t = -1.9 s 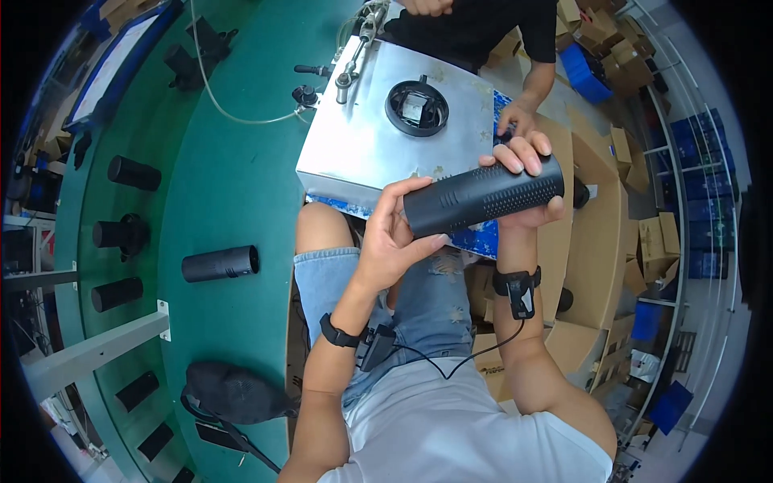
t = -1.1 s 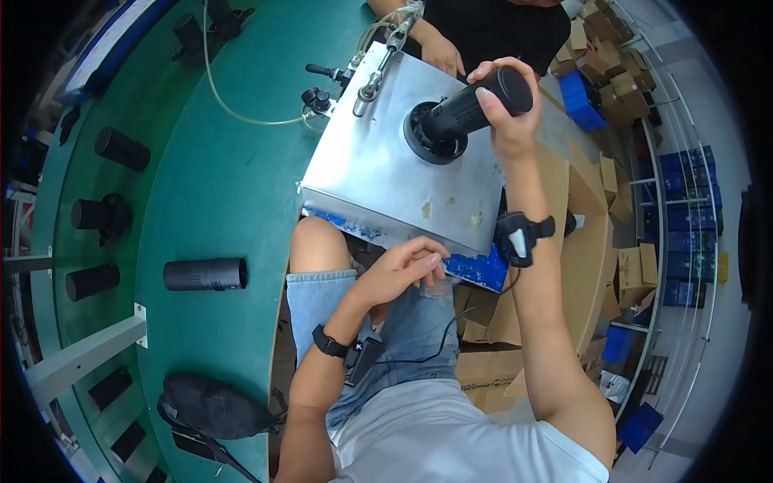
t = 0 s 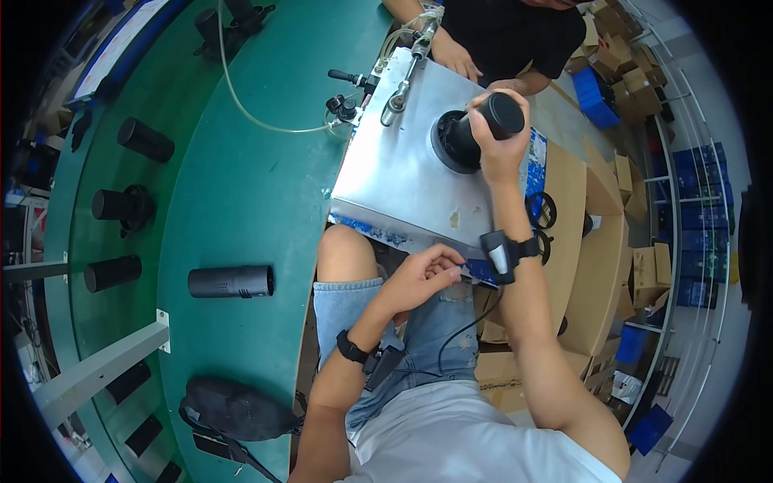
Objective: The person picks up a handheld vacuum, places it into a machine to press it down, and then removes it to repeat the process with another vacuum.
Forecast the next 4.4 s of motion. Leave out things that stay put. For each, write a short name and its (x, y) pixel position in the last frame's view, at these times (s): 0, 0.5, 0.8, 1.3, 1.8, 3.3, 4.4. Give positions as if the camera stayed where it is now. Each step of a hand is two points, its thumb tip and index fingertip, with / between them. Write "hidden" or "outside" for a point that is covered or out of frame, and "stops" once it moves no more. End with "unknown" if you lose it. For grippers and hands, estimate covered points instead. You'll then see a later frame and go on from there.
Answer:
black cylindrical handheld vacuum: (481, 128) (481, 127) (479, 127) (523, 116) (277, 212) (120, 239) (120, 239)
black cylindrical handheld vacuum: (145, 140) (145, 140) (145, 140) (145, 140) (145, 140) (196, 121) (547, 318)
left hand: (455, 273)/(460, 261) (369, 142)/(376, 135) (346, 57)/(337, 47) (327, 65)/(320, 61) (303, 264)/(244, 238) (201, 146)/(185, 148) (453, 302)/(482, 307)
right hand: (477, 105)/(508, 95) (472, 119)/(492, 94) (471, 121)/(486, 95) (571, 106)/(559, 86) (396, 297)/(392, 197) (455, 217)/(454, 212) (594, 321)/(584, 266)

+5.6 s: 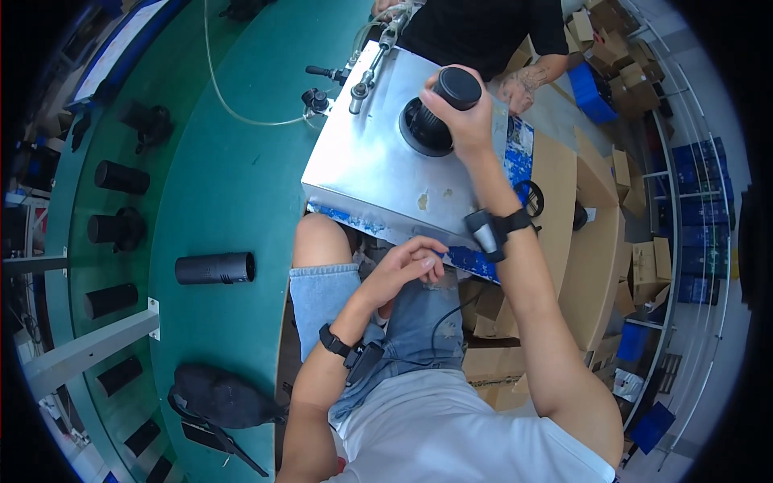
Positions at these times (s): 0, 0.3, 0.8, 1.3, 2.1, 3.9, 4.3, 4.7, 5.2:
black cylindrical handheld vacuum: (444, 106) (455, 106) (451, 105) (545, 80) (134, 389) (126, 371) stops
black cylindrical handheld vacuum: (122, 178) (122, 178) (122, 178) (122, 178) (122, 178) (340, 291) (467, 261) (488, 290) (483, 105)
left hand: (432, 261)/(445, 251) (430, 270)/(443, 255) (329, 55)/(318, 51) (327, 66)/(310, 43) (135, 389)/(128, 393) (308, 320)/(308, 236) (429, 320)/(418, 274) (403, 284)/(455, 311) (400, 265)/(408, 266)
right hand: (429, 91)/(447, 71) (439, 96)/(448, 80) (440, 110)/(443, 84) (609, 101)/(590, 61) (458, 179)/(452, 171) (403, 241)/(377, 225) (523, 243)/(474, 198) (569, 283)/(526, 226) (492, 69)/(502, 60)

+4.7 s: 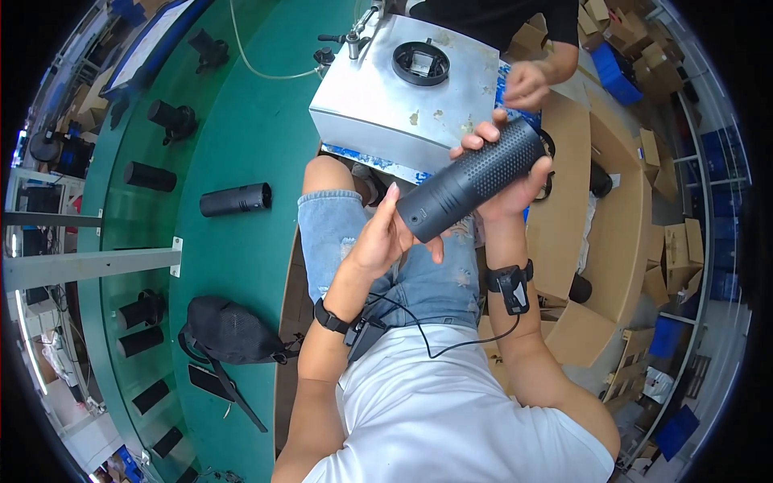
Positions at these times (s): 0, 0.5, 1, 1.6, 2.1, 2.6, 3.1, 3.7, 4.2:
black cylindrical handheld vacuum: (471, 180) (448, 35) (428, 41) (430, 47) (433, 42) outside (154, 163) (156, 151) (156, 151)
black cylindrical handheld vacuum: (150, 176) (150, 176) (150, 176) (150, 176) (150, 176) (150, 176) (150, 176) (150, 176) (171, 126)
black valve lever: (329, 39) (329, 39) (329, 39) (329, 39) (345, 45) (327, 40) stops
left hand: (392, 185)/(447, 215) (404, 196)/(414, 200) (411, 205)/(417, 204) (404, 200)/(409, 199) (333, 35)/(329, 42) (284, 61)/(266, 37) (173, 154)/(151, 163) (145, 142)/(126, 157) (171, 120)/(156, 110)
right hand: (556, 169)/(497, 116) (454, 10)/(465, 4) (427, 34)/(421, 16) (426, 45)/(427, 33) (426, 46)/(428, 33) outside (436, 127)/(435, 108) (444, 134)/(446, 124) (431, 130)/(435, 122)

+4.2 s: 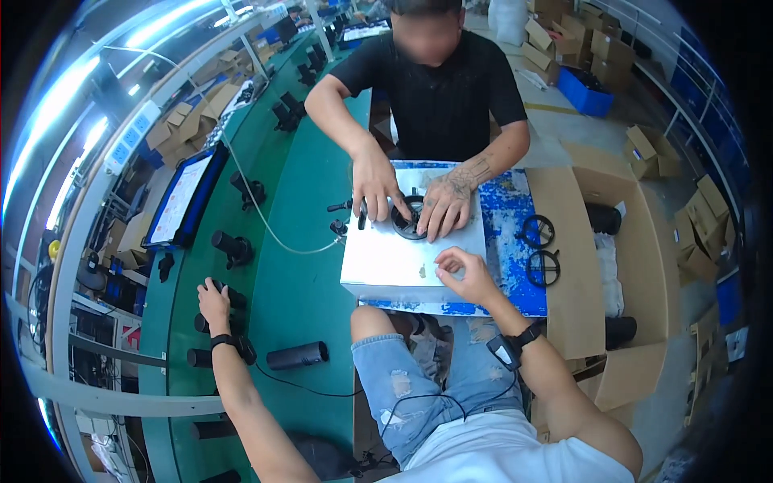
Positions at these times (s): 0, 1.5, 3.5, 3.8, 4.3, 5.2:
black cylindrical handheld vacuum: (228, 295) (469, 314) (417, 205) (417, 200) (418, 202) (379, 263)
left hand: (225, 286)/(209, 277) (427, 340)/(452, 331) (449, 330)/(448, 324) (446, 333)/(445, 326) (343, 192)/(337, 198) (402, 290)/(349, 251)
right hand: (440, 271)/(441, 263) (526, 263)/(491, 245) (409, 206)/(416, 192) (414, 198)/(412, 178) (413, 200)/(412, 181) (373, 280)/(354, 222)

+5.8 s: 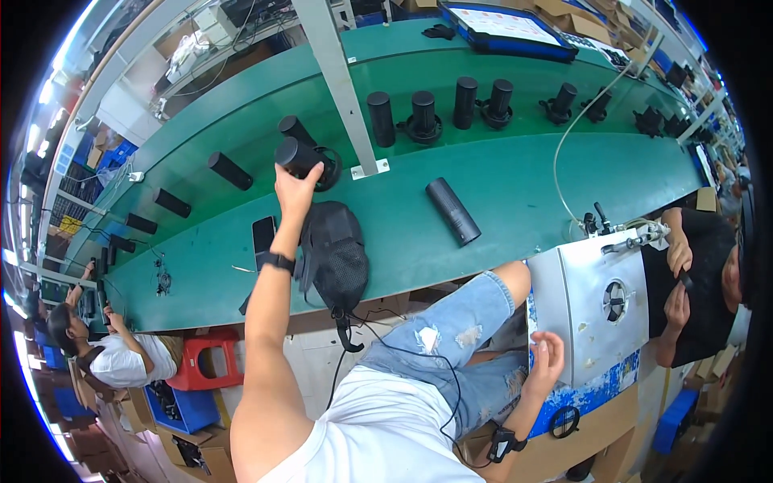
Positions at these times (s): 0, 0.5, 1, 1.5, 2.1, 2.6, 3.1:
black cylindrical handheld vacuum: (304, 161) (330, 135) (378, 130) stops
black cylindrical handheld vacuum: (465, 103) (465, 103) (465, 103) (493, 114) (551, 361) (559, 393) (550, 389)
left hand: (326, 167)/(301, 157) (338, 141)/(318, 130) (476, 108)/(478, 87) (492, 123)/(502, 103) (536, 358)/(562, 322) (527, 349)/(519, 392) (518, 379)/(528, 370)
right hand: (542, 345)/(546, 335) (525, 353)/(529, 347) (489, 330)/(493, 325) (479, 331)/(484, 326) (579, 378)/(566, 341) (587, 426)/(602, 373) (581, 414)/(589, 376)

